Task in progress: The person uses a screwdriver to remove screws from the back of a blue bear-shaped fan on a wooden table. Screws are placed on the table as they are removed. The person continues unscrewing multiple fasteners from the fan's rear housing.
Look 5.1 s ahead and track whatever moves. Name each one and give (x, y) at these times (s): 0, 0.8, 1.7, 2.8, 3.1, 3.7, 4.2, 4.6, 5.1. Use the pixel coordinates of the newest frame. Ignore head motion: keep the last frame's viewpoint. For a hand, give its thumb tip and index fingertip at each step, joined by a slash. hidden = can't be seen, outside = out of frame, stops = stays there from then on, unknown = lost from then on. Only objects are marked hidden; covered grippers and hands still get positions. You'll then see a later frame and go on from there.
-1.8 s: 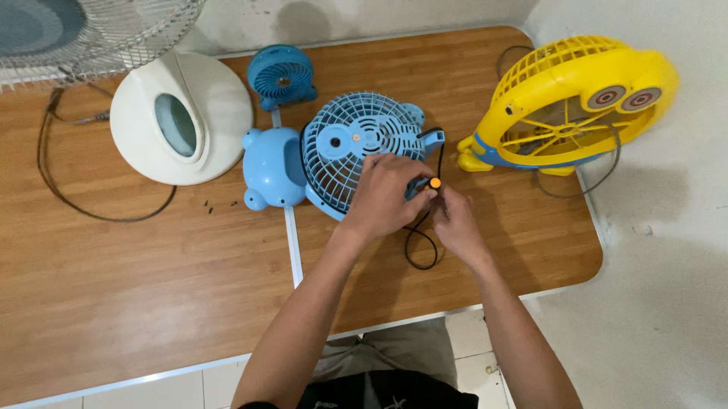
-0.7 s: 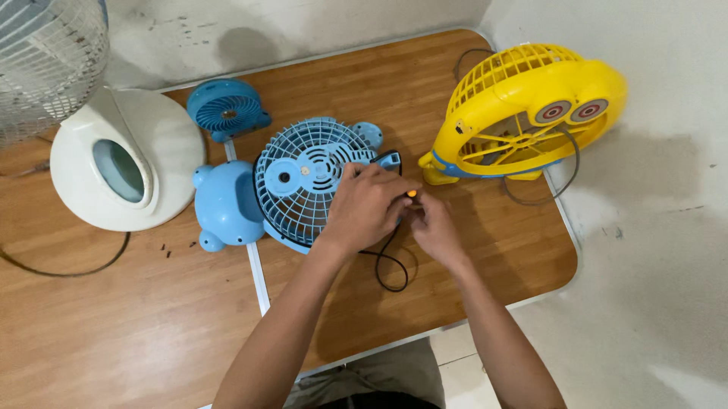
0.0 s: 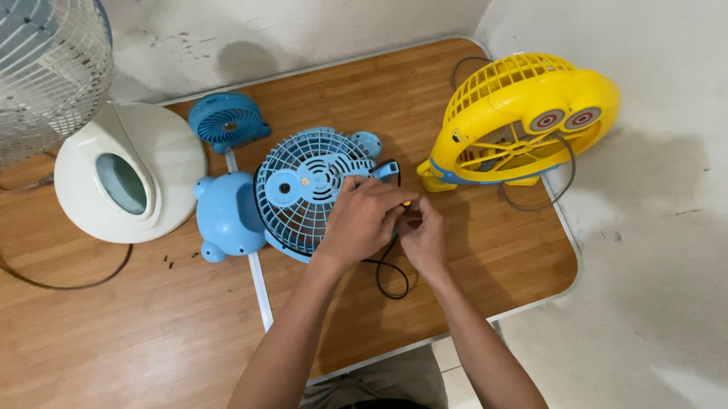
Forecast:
left hand: (400, 210)/(414, 197) (406, 216)/(413, 204) (413, 218)/(416, 203) (418, 224)/(420, 205) (409, 217)/(423, 203) (418, 217)/(403, 202) (410, 215)/(415, 201) (420, 217)/(412, 196) (419, 221)/(399, 205)
right hand: (398, 214)/(400, 205) (404, 223)/(402, 206) (405, 226)/(410, 210) (410, 221)/(408, 203) (415, 225)/(406, 210) (405, 222)/(410, 207) (406, 221)/(403, 206) (409, 222)/(406, 208) (402, 228)/(406, 207)

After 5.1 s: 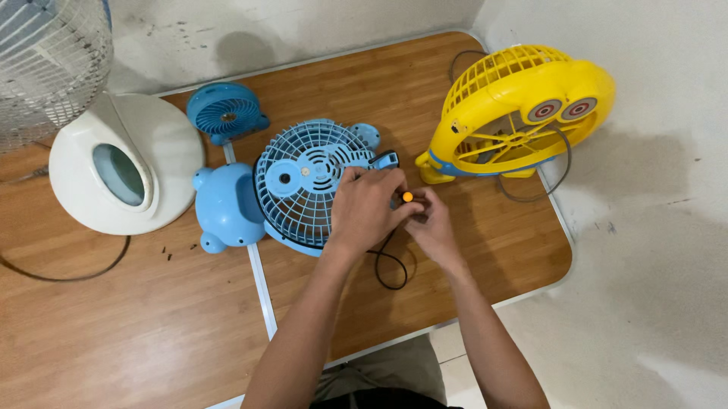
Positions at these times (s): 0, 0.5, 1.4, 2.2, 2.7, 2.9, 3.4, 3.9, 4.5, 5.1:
left hand: (420, 209)/(400, 193) (407, 205)/(420, 186) (414, 201)/(416, 187) (408, 203)/(415, 187) (410, 208)/(410, 183) (405, 203)/(415, 186) (405, 202)/(410, 182) (400, 207)/(413, 190) (398, 203)/(412, 187) (418, 208)/(403, 190)
right hand: (402, 217)/(406, 197) (405, 209)/(400, 195) (414, 212)/(408, 207) (407, 211)/(402, 197) (409, 212)/(406, 194) (408, 211)/(400, 194) (419, 212)/(408, 193) (402, 213)/(402, 202) (400, 208)/(402, 193) (407, 210)/(407, 200)

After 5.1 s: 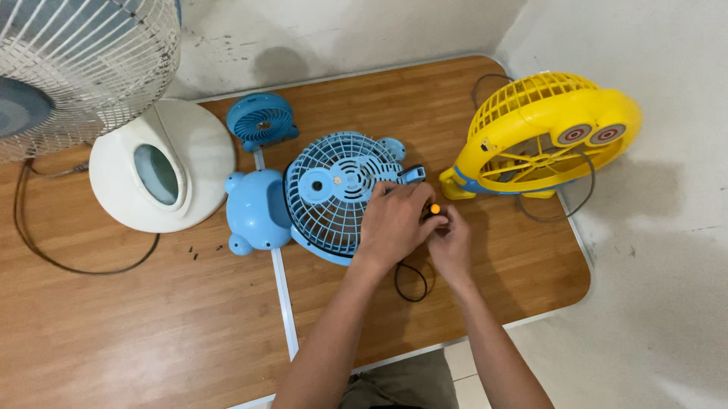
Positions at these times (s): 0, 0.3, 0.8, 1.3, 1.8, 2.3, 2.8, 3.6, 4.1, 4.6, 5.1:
left hand: (443, 221)/(429, 202) (432, 219)/(446, 202) (443, 226)/(427, 206) (436, 220)/(440, 206) (431, 221)/(445, 203) (444, 223)/(436, 204) (434, 213)/(442, 199) (430, 216)/(444, 202) (437, 215)/(442, 199) (432, 212)/(448, 193) (439, 221)/(432, 201)

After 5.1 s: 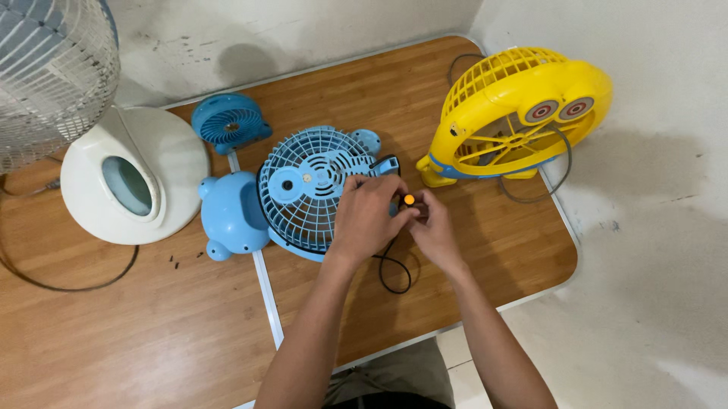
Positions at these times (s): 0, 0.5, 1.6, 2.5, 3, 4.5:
orange and black screwdriver: (407, 201) (406, 197) (407, 196) (409, 196) (407, 202) (393, 195)
left hand: (415, 213)/(406, 194) (409, 210)/(412, 194) (412, 215)/(406, 190) (413, 214)/(408, 190) (417, 213)/(406, 196) (397, 202)/(398, 181)

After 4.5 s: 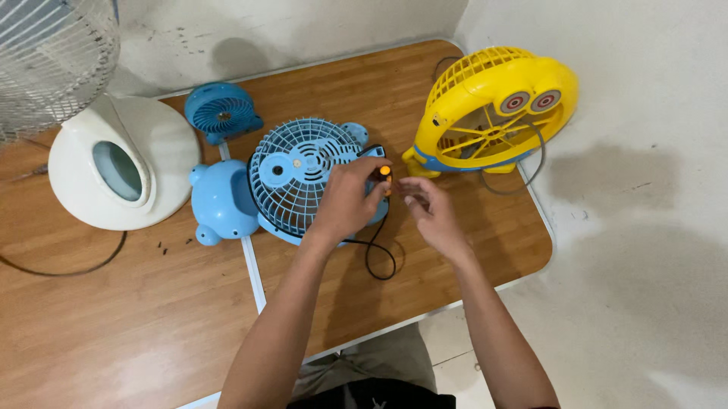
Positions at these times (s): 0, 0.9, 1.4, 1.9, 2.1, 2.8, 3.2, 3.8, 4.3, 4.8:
light blue bear-shaped fan: (289, 181) (293, 185) (303, 195) (319, 203) (321, 204) (331, 182) (330, 178) (323, 167) (314, 152) (308, 148)
orange and black screwdriver: (384, 178) (262, 210) (277, 214) (276, 213) (274, 209) (277, 187) (290, 201) (275, 187) (261, 174) (258, 199)
left hand: (388, 185)/(389, 164) (294, 217)/(259, 193) (313, 231)/(272, 194) (305, 231)/(280, 193) (299, 228)/(282, 189) (296, 191)/(287, 174) (332, 226)/(287, 176) (310, 210)/(274, 167) (293, 185)/(265, 154) (273, 200)/(262, 185)
right hand: (406, 198)/(400, 182) (319, 169)/(325, 127) (340, 195)/(347, 146) (355, 213)/(369, 168) (368, 206)/(379, 171) (361, 198)/(376, 153) (358, 199)/(376, 154) (344, 185)/(369, 146) (328, 168)/(358, 134) (329, 190)/(341, 158)

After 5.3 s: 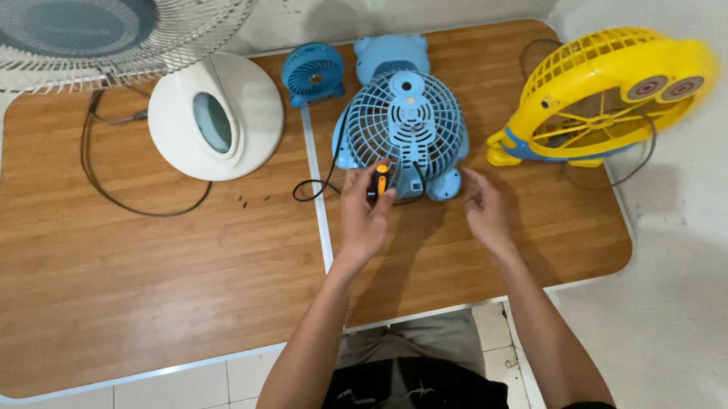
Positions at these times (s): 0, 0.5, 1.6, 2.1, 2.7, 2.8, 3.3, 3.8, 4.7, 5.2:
orange and black screwdriver: (380, 180) (449, 172) (452, 187) (454, 191) (454, 188) (449, 188) (451, 187) stops
left hand: (392, 193)/(389, 162) (456, 187)/(458, 153) (456, 193)/(466, 178) (447, 195)/(468, 186) (458, 191)/(467, 181) (457, 196)/(455, 185) (458, 191)/(470, 175) (464, 195)/(459, 180) (462, 195)/(457, 179) (458, 190)/(469, 178)
right hand: (471, 201)/(465, 172) (458, 203)/(457, 175) (445, 198)/(444, 178) (445, 198)/(444, 186) (443, 200)/(444, 188) (444, 201)/(443, 189) (445, 199)/(446, 186) (442, 200)/(447, 184) (445, 199)/(448, 185) (450, 199)/(442, 184)

